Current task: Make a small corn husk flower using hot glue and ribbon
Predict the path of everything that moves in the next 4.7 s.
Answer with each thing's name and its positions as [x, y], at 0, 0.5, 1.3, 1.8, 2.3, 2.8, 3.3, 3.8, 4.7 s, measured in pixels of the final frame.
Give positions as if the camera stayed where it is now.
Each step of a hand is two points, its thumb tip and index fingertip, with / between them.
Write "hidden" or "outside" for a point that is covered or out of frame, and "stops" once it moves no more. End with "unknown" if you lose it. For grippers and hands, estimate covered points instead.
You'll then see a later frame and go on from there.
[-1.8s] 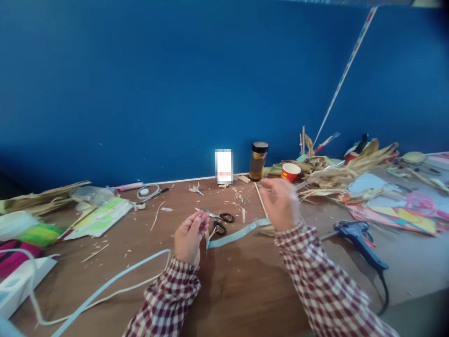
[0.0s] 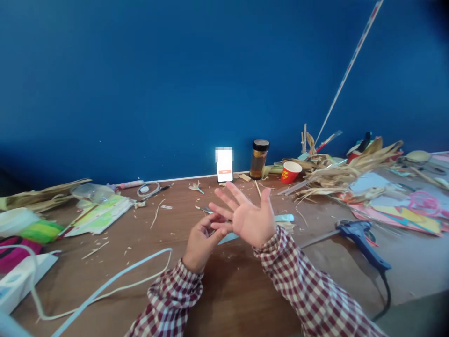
corn husk flower: [208, 233] [208, 233] [208, 233] [215, 223] [220, 229] [217, 228] stops
light blue ribbon: [230, 237] [230, 237] [252, 226] [261, 222] [262, 221] [262, 220] [262, 217] [261, 217] [257, 217]
left hand: [226, 226]/[223, 215] [196, 213]/[197, 208] [209, 237]/[207, 244] [216, 232]/[210, 227] [220, 240]/[218, 235] [220, 238]/[218, 235] [220, 236]/[221, 238] [221, 235]/[221, 237] [219, 233]/[216, 235]
right hand: [259, 189]/[226, 182] [238, 202]/[231, 201] [223, 275]/[221, 261] [222, 232]/[217, 225] [221, 234]/[218, 234] [222, 238]/[219, 237] [223, 231]/[219, 235] [223, 232]/[220, 235] [227, 236]/[229, 233]

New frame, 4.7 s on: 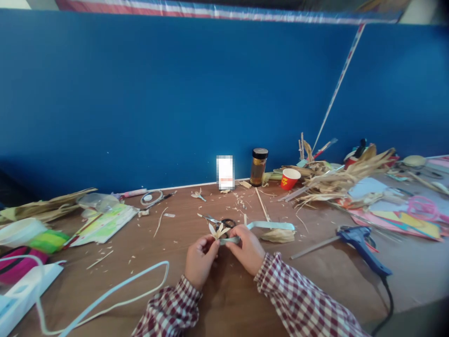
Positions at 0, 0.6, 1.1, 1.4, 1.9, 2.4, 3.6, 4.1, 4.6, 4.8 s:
corn husk flower: [218, 233] [210, 230] [206, 231] [206, 232] [207, 232] [208, 233] [204, 235] stops
light blue ribbon: [258, 225] [242, 238] [244, 236] [247, 232] [249, 231] [248, 230] [211, 240] [210, 240] [213, 237] [213, 236]
blue hot glue gun: [360, 242] [360, 242] [360, 242] [360, 242] [358, 239] [373, 226] [235, 241] [231, 241] [227, 241] [227, 241]
left hand: [221, 241]/[218, 242] [214, 237]/[212, 239] [212, 236]/[208, 238] [213, 238]/[208, 236] [213, 238]/[209, 239] [214, 239]/[209, 239] [208, 239]/[203, 233] stops
right hand: [229, 243]/[231, 241] [257, 232]/[262, 240] [268, 231]/[268, 233] [308, 228]/[305, 222] [355, 248]/[367, 248] [377, 241]/[383, 233] [240, 247]/[236, 256] [234, 247]/[233, 257] [230, 248]/[231, 258] [230, 248]/[230, 256]

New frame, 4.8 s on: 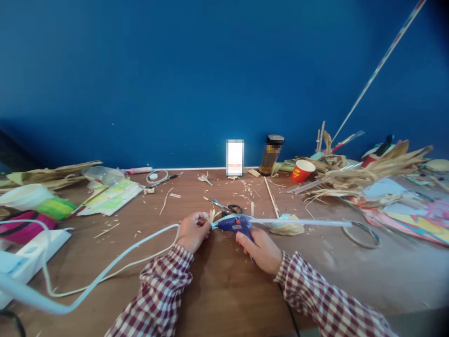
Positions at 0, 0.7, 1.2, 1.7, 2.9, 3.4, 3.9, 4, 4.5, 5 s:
light blue ribbon: [220, 220] [224, 219] [225, 218] [225, 217] [225, 216] [225, 216] [225, 217] [224, 217] [243, 214] [244, 213]
blue hot glue gun: [236, 226] [235, 226] [236, 226] [236, 224] [236, 224] [237, 224] [237, 224] [236, 224] [290, 221] [360, 230]
right hand: [239, 233]/[238, 240] [238, 233]/[230, 231] [239, 233]/[230, 229] [238, 231]/[229, 227] [239, 230]/[231, 225] [239, 232]/[232, 225] [239, 231]/[233, 225] [239, 231]/[233, 225] [297, 235]/[299, 218] [369, 245]/[374, 240]

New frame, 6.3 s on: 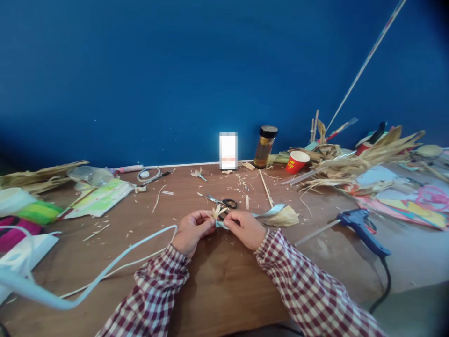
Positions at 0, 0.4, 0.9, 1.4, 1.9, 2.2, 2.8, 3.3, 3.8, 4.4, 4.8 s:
left hand: [217, 219]/[213, 215] [219, 222]/[215, 216] [218, 222]/[217, 217] [219, 223]/[215, 220] [218, 222]/[208, 211] [217, 220]/[207, 209] [218, 221]/[210, 209] [220, 223]/[212, 207] [219, 217]/[210, 205] [219, 220]/[215, 209] [220, 221]/[216, 209]
right hand: [225, 221]/[225, 227] [228, 227]/[226, 228] [227, 229]/[224, 229] [225, 232]/[221, 231] [224, 232]/[221, 230] [225, 229]/[222, 223] [227, 229]/[223, 221] [225, 233]/[225, 232] [225, 231]/[225, 232] [221, 235]/[223, 234] [224, 226]/[225, 231]

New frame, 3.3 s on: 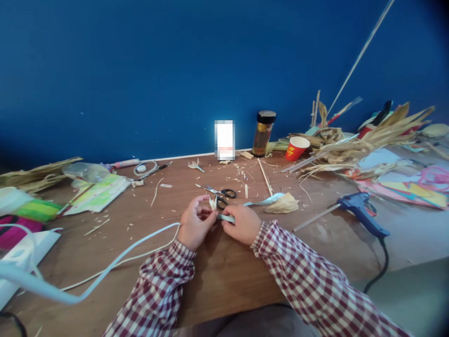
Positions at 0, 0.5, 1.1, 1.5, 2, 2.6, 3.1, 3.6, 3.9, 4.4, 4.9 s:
corn husk flower: [213, 204] [215, 201] [218, 201] [219, 204] [219, 203] [223, 203] [223, 203] [219, 206] stops
light blue ribbon: [262, 202] [265, 201] [266, 202] [265, 201] [267, 200] [261, 196] [260, 197] [258, 195] [256, 192] stops
left hand: [219, 212]/[210, 197] [217, 206]/[209, 195] [217, 209]/[214, 199] [219, 210]/[214, 199] [219, 210]/[213, 196] [219, 210]/[214, 198] [222, 212]/[220, 208] [223, 216]/[223, 212] [220, 212]/[215, 213] [223, 215]/[219, 215] [223, 215]/[217, 216]
right hand: [225, 222]/[225, 221] [224, 220]/[225, 221] [220, 224]/[222, 223] [223, 216]/[225, 220] [223, 215]/[223, 216] [222, 207]/[222, 211] [222, 209]/[220, 213] [220, 210]/[221, 210] [221, 214]/[224, 217] [226, 222]/[224, 222] [221, 221]/[224, 221]

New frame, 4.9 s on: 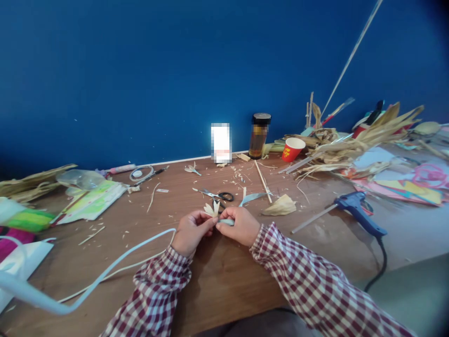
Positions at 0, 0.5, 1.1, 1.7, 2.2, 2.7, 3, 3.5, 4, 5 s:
left hand: [220, 219]/[214, 221] [219, 218]/[213, 220] [218, 215]/[212, 218] [219, 218]/[218, 217] [220, 220]/[219, 218] [219, 218]/[219, 216] [218, 218]/[219, 216] [215, 220]/[221, 216] [215, 219]/[220, 214] [214, 216]/[217, 213]
right hand: [218, 225]/[221, 226] [219, 222]/[221, 224] [219, 222]/[222, 223] [221, 218]/[220, 221] [223, 216]/[222, 222] [221, 220]/[221, 222] [221, 220]/[219, 223] [222, 219]/[219, 222] [222, 215]/[219, 218] [220, 216]/[215, 217]

